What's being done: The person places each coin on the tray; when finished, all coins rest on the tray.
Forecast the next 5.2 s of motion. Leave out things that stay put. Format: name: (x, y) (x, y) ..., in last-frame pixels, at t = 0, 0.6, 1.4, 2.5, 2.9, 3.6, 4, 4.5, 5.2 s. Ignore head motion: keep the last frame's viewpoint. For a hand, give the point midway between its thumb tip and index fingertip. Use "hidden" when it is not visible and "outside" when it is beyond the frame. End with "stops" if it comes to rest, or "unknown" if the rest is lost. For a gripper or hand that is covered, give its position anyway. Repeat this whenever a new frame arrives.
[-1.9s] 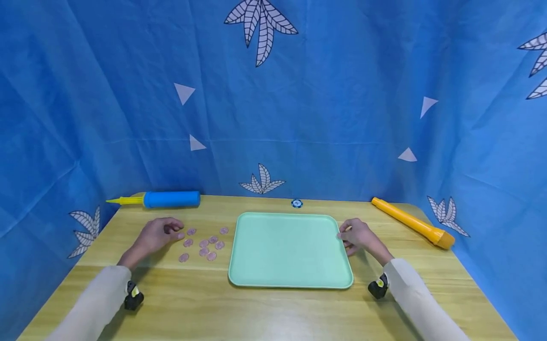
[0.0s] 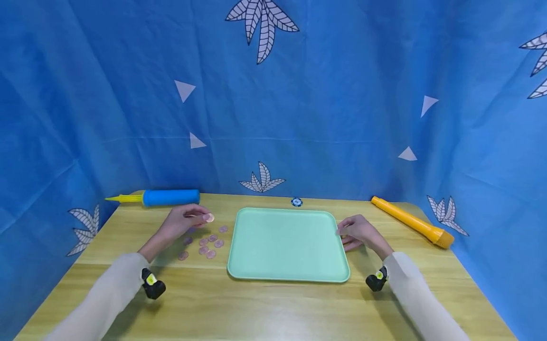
copper coin: (209, 218) (241, 213) (265, 219) stops
left hand: (212, 214) (244, 210) (268, 216) (246, 205) (225, 203) (195, 215) (193, 224) stops

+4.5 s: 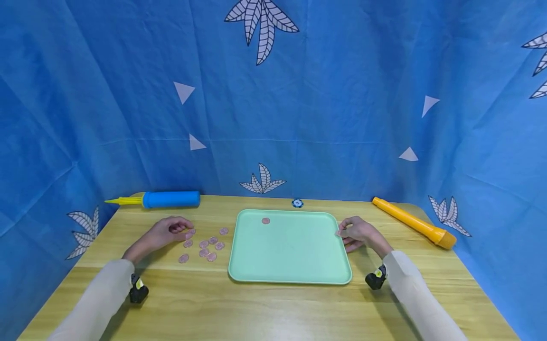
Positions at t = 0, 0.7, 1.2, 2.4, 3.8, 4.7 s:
copper coin: (191, 232) (189, 230) (189, 224) (230, 221) (264, 228) (264, 229)
left hand: (195, 230) (193, 228) (194, 220) (233, 217) (265, 225) (265, 224)

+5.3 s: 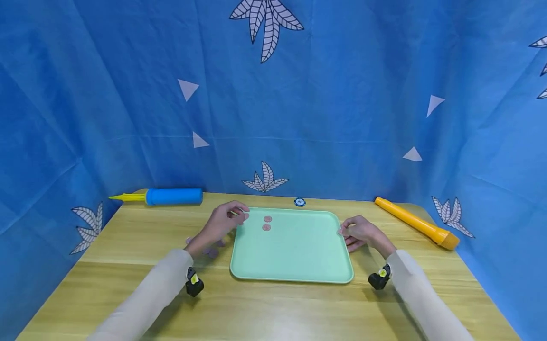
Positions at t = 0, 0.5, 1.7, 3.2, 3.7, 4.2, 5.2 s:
copper coin: (189, 241) (189, 241) (189, 241) (187, 234) (194, 232) (217, 228) (263, 233)
left hand: (250, 212) (217, 205) (198, 232) (194, 231) (201, 230) (222, 225) (265, 230)

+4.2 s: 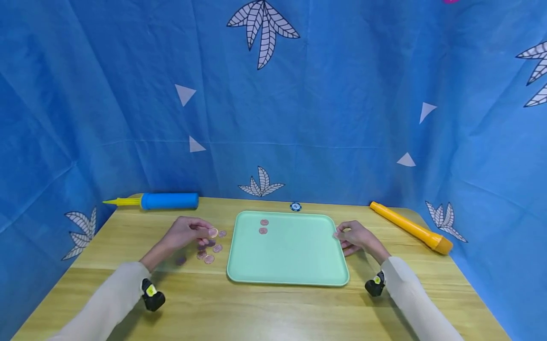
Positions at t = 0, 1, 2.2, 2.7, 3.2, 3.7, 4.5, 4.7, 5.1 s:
copper coin: (213, 232) (259, 237) stops
left hand: (218, 229) (261, 234) (261, 238) (260, 237) (258, 230) (247, 218) (211, 221) (199, 231) (187, 253)

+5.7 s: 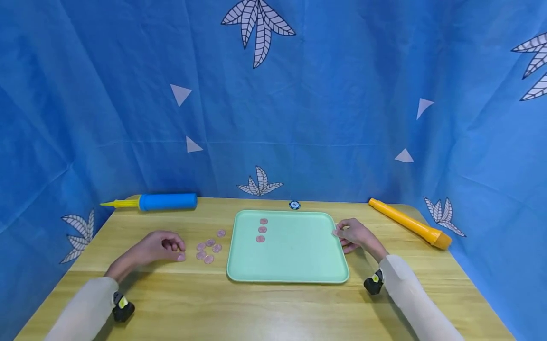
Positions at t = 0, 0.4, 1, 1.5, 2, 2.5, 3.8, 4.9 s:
copper coin: (181, 258) (180, 254) (180, 253) (179, 253) (183, 249) (202, 241) (252, 249) (260, 250)
left hand: (187, 251) (184, 249) (186, 249) (185, 250) (187, 244) (204, 237) (253, 246) (260, 248)

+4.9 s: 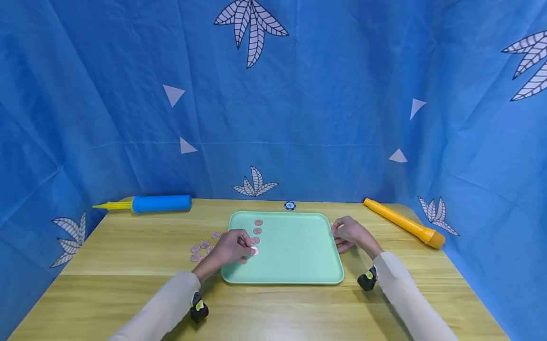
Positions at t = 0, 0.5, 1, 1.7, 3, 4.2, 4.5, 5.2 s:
left hand: (255, 249) (254, 249) (255, 248) (245, 232) (221, 228) stops

